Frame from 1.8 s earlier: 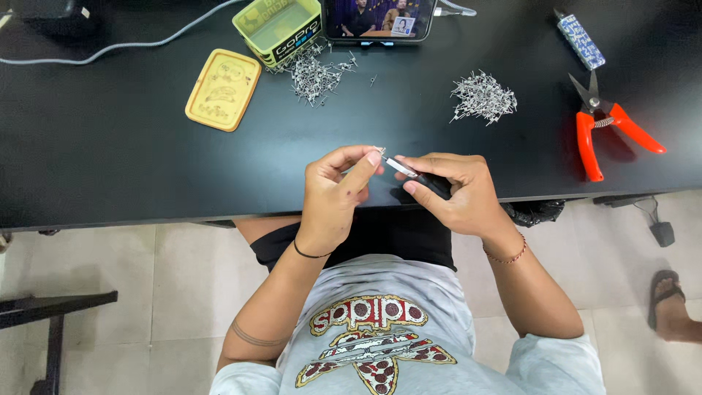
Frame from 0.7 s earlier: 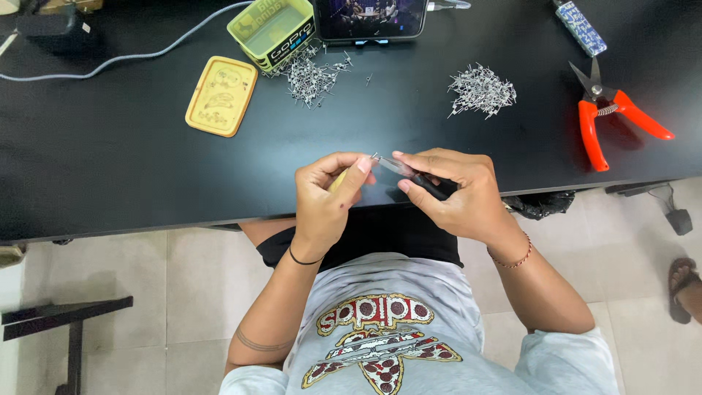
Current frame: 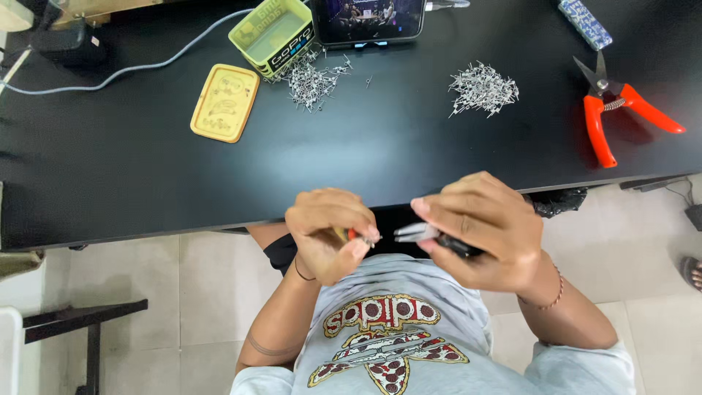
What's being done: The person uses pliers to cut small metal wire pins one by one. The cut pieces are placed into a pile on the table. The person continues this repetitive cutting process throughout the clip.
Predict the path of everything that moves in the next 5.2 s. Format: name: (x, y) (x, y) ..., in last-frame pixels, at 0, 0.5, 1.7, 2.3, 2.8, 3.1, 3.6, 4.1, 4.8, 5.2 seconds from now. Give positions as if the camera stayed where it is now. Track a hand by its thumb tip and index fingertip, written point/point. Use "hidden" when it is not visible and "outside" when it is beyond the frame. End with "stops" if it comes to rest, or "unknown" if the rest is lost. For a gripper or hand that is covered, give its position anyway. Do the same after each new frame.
black-handled flat-nose pliers: (439, 236) (433, 247) (454, 189) (486, 124) (466, 116) (463, 145) (430, 162) (409, 184) stops
wooden-handled awl with red collar: (347, 234) (348, 244) (323, 169) (305, 134) (349, 177) (372, 189) (361, 184) (330, 182) stops
small metal wire pin: hidden hidden hidden hidden hidden (423, 148) (392, 158) (357, 161) (364, 164) (362, 164)
left hand: (374, 237)/(374, 239) (373, 256)/(375, 252) (344, 152)/(346, 147) (317, 123)/(281, 67) (373, 172)/(367, 140) (399, 178)/(404, 157) (390, 172)/(390, 151) (355, 167)/(351, 147) (361, 171)/(359, 162) (360, 169)/(358, 161)
right hand: (422, 234)/(414, 210) (418, 242)/(408, 226) (445, 190)/(440, 173) (474, 132)/(477, 125) (458, 120)/(463, 116) (424, 150)/(429, 147) (397, 164)/(403, 153) (391, 191)/(389, 169) (390, 191)/(383, 172) (388, 186)/(386, 165)

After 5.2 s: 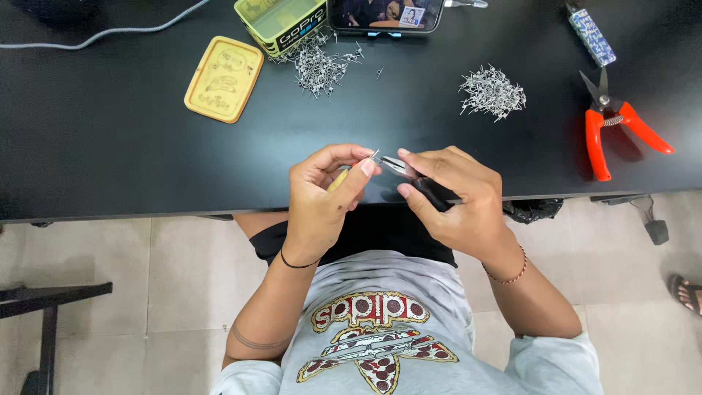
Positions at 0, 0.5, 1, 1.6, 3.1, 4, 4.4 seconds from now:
wooden-handled awl with red collar: (342, 178) (340, 177) (342, 179) (340, 176) (349, 161) (352, 185) (355, 175)
small metal wire pin: (375, 157) (372, 154) (376, 155) (372, 157) (374, 140) (378, 151) (382, 150)
left hand: (373, 163)/(371, 154) (371, 160)/(368, 153) (368, 159)/(377, 165) (367, 158)/(374, 158) (368, 145)/(367, 132) (365, 157)/(375, 149) (380, 158)/(379, 144)

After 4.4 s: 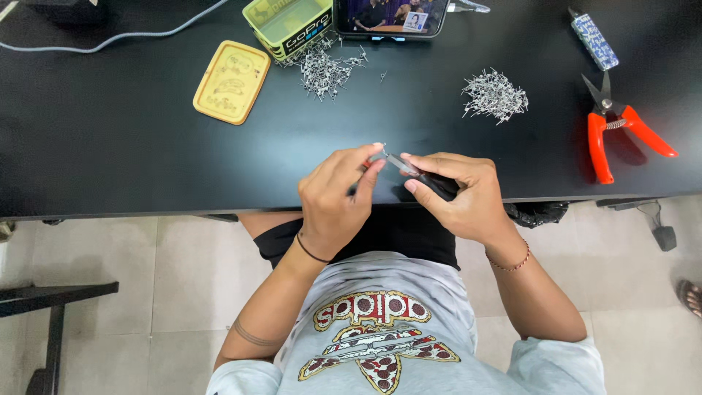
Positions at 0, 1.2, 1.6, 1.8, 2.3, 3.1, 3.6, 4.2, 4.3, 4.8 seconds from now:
black-handled flat-nose pliers: (423, 178) (424, 178) (430, 182) (426, 181) (423, 178) (486, 128) (442, 144) (449, 164) (446, 165) (420, 181)
wooden-handled awl with red collar: (358, 176) (350, 176) (344, 172) (345, 171) (344, 170) (328, 143) (336, 161) (377, 191) (369, 187) (338, 178)
small metal wire pin: hidden hidden hidden hidden hidden (429, 136) (423, 148) (412, 167) (404, 165) (371, 155)
left hand: (382, 159)/(381, 145) (378, 157)/(380, 149) (372, 152)/(374, 145) (374, 153)/(376, 146) (374, 149)/(374, 141) (346, 132)/(335, 105) (361, 151)/(357, 125) (406, 184)/(409, 162) (398, 178)/(401, 158) (367, 161)/(366, 149)
right hand: (407, 182)/(404, 163) (409, 184)/(404, 164) (419, 193)/(415, 169) (413, 182)/(413, 161) (415, 178)/(412, 159) (470, 133)/(472, 130) (426, 143)/(429, 143) (402, 174)/(417, 165) (403, 173)/(414, 161) (402, 186)/(398, 161)

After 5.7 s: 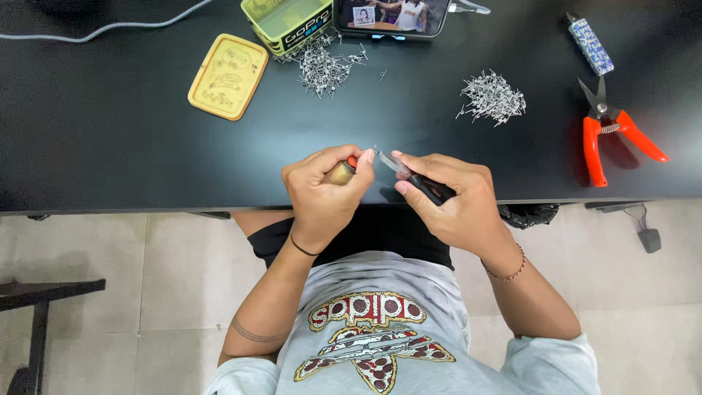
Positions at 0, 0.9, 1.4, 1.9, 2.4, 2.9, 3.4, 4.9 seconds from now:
black-handled flat-nose pliers: (412, 179) (411, 176) (410, 175) (415, 178) (415, 177) (417, 177) (420, 178) (462, 118)
left hand: (370, 151)/(365, 157) (371, 162)/(370, 140) (366, 146)/(368, 133) (364, 153)/(370, 141) (369, 157)/(372, 143) (377, 158)/(375, 144) (378, 161)/(379, 145) (370, 152)/(358, 114)
right hand: (399, 183)/(394, 160) (393, 178)/(393, 156) (396, 179)/(395, 159) (400, 180)/(399, 162) (401, 180)/(398, 161) (402, 180)/(399, 162) (403, 181)/(399, 162) (447, 120)/(461, 122)

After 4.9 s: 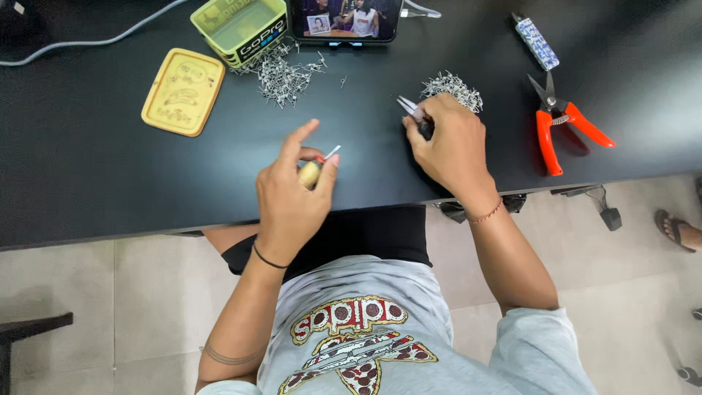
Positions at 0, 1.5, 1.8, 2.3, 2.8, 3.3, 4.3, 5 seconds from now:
black-handled flat-nose pliers: (422, 121) (375, 180) (374, 180) (380, 180) (378, 179) (376, 179) (387, 178) (388, 179)
wooden-handled awl with red collar: (313, 171) (302, 184) (304, 179) (301, 178) (304, 181) (306, 178) (321, 175) (320, 178)
left hand: (335, 161)/(320, 124) (330, 162)/(334, 154) (329, 158)/(331, 167) (322, 153)/(321, 141) (335, 167)/(333, 148) (328, 154)/(328, 141) (342, 160)/(336, 144) (345, 161)/(345, 149)
right hand: (409, 124)/(422, 125) (359, 186)/(355, 165) (361, 185)/(354, 166) (366, 185)/(361, 165) (362, 184)/(358, 164) (364, 185)/(359, 165) (372, 182)/(366, 167) (374, 183)/(369, 167)

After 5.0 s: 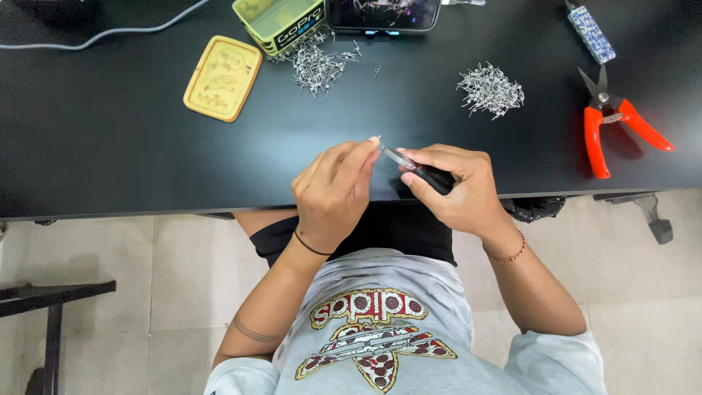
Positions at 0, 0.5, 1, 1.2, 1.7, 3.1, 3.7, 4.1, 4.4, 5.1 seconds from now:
black-handled flat-nose pliers: (419, 170) (420, 172) (426, 175) (428, 174) (447, 156) (451, 150) (429, 166) (415, 179) stops
wooden-handled awl with red collar: (349, 166) (348, 168) (341, 169) (338, 166) (320, 137) (363, 187) (346, 179) (335, 179) stops
small metal wire pin: hidden hidden hidden hidden hidden (408, 157) (383, 156) (370, 153) (372, 155) (365, 152)
left hand: (375, 150)/(376, 137) (371, 158)/(375, 143) (371, 149)/(374, 142) (366, 149)/(370, 141) (334, 120)/(307, 73) (403, 182)/(404, 162) (377, 163)/(379, 151) (363, 161)/(364, 152) (368, 160)/(369, 151) (356, 152)/(357, 139)
right hand: (403, 173)/(400, 157) (404, 177)/(399, 162) (410, 179)/(404, 158) (411, 178)/(406, 157) (433, 157)/(435, 146) (405, 159)/(415, 154) (404, 179)/(410, 155) (394, 185)/(392, 159) (394, 185)/(393, 160) (400, 185)/(398, 160)

